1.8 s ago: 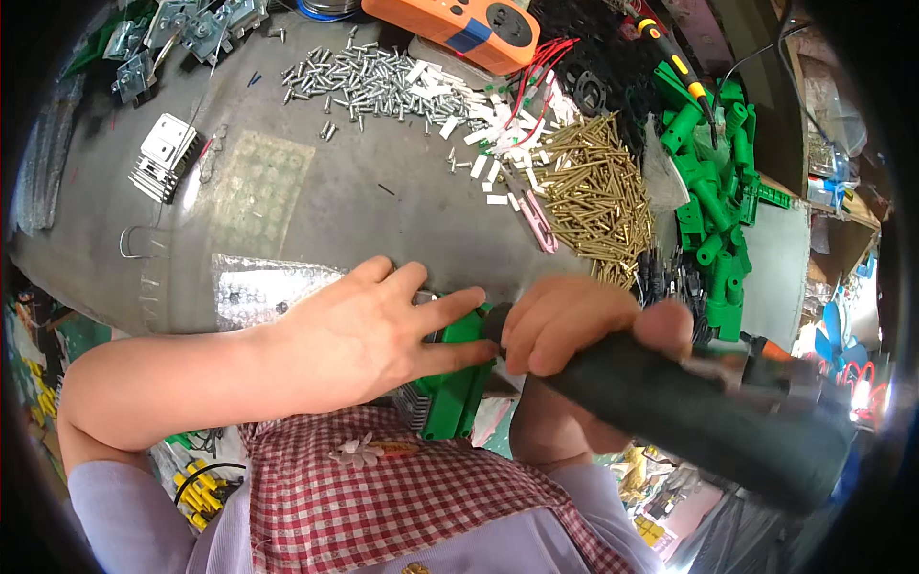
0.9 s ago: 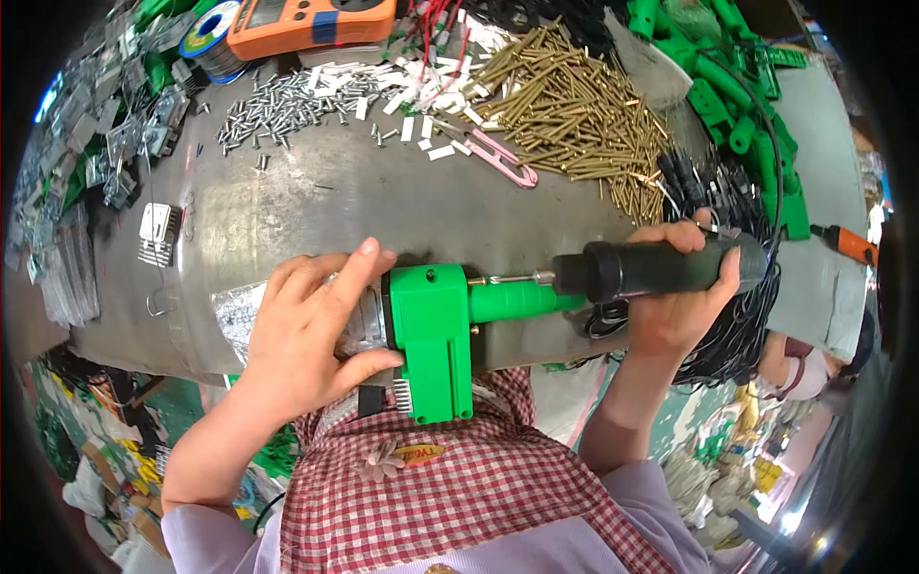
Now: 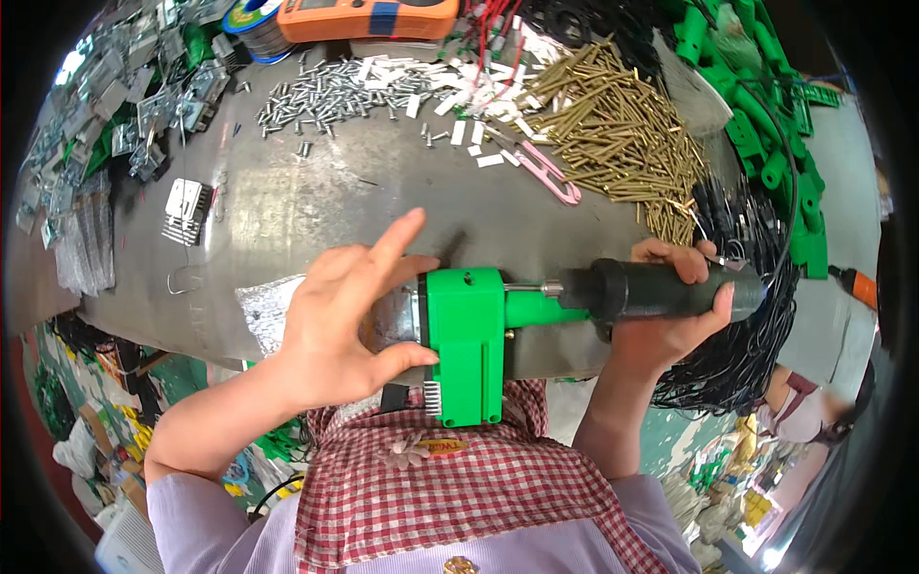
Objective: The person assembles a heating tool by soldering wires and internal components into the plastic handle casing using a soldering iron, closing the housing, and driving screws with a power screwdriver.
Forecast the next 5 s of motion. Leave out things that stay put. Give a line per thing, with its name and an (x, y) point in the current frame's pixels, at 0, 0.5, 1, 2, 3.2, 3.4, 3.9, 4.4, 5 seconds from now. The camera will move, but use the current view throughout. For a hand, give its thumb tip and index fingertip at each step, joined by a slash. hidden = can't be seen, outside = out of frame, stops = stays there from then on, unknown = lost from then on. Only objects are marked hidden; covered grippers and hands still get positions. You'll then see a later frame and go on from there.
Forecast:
green heating tool with bubble-wrapped plate: (459, 313) (461, 312) (453, 311) (447, 312) (420, 299) (426, 295) (416, 293) (383, 304) (372, 298)
dark power screwdriver: (663, 291) (663, 290) (666, 316) (653, 340) (685, 279) (755, 228) (738, 205) stops
green plastic handle casing: hidden hidden hidden hidden (769, 40) (769, 40) (769, 40) (769, 40) (783, 52)
green plastic handle casing: hidden hidden hidden hidden (738, 0) (738, 0) (738, 0) (738, 0) (765, 57)
left hand: (427, 361)/(411, 207) (435, 377)/(413, 217) (417, 356)/(421, 255) (424, 346)/(440, 269) (374, 351)/(376, 262) (371, 333)/(382, 254) (374, 326)/(379, 257) (356, 345)/(348, 268) (341, 349)/(332, 274)
right hand: (736, 289)/(712, 245) (742, 288)/(722, 243) (747, 310)/(730, 258) (730, 353)/(725, 299) (741, 279)/(718, 237) (787, 210)/(769, 199) (776, 113)/(781, 116) outside (772, 79)/(771, 71)

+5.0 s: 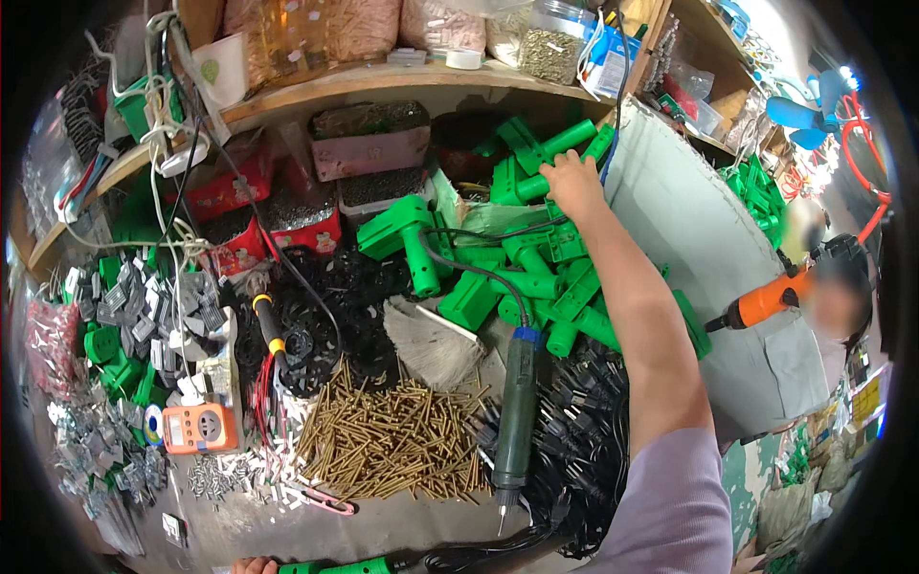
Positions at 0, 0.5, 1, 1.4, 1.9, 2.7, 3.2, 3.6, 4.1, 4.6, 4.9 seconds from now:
green heating tool with bubble-wrapped plate: (304, 570) hidden hidden hidden hidden outside (321, 564) (323, 566) (297, 560) (304, 553) (312, 549)
yellow-handled pliers: hidden (477, 194) hidden hidden hidden (516, 143) (415, 515) (427, 504) outside outside (331, 497)
green plastic handle casing: (543, 146) (572, 128) (580, 174) (580, 174) (580, 174) hidden hidden hidden hidden hidden hidden
green plastic handle casing: (520, 185) (546, 158) (534, 206) stops
left hand: outside/(271, 561) outside/(271, 566) outside/(274, 571) outside outside outside/(280, 570) outside/(270, 545) outside/(256, 551) (257, 568)/outside (262, 558)/outside (266, 560)/outside
right hand: (551, 189)/(547, 179) (575, 155)/(578, 151) (469, 182)/(472, 185) (457, 160)/(460, 152) (452, 173)/(453, 159) (549, 125)/(542, 119) (454, 488)/(443, 472) (452, 526)/(429, 469) outside/(374, 562) outside/(283, 556) (340, 533)/(320, 490)

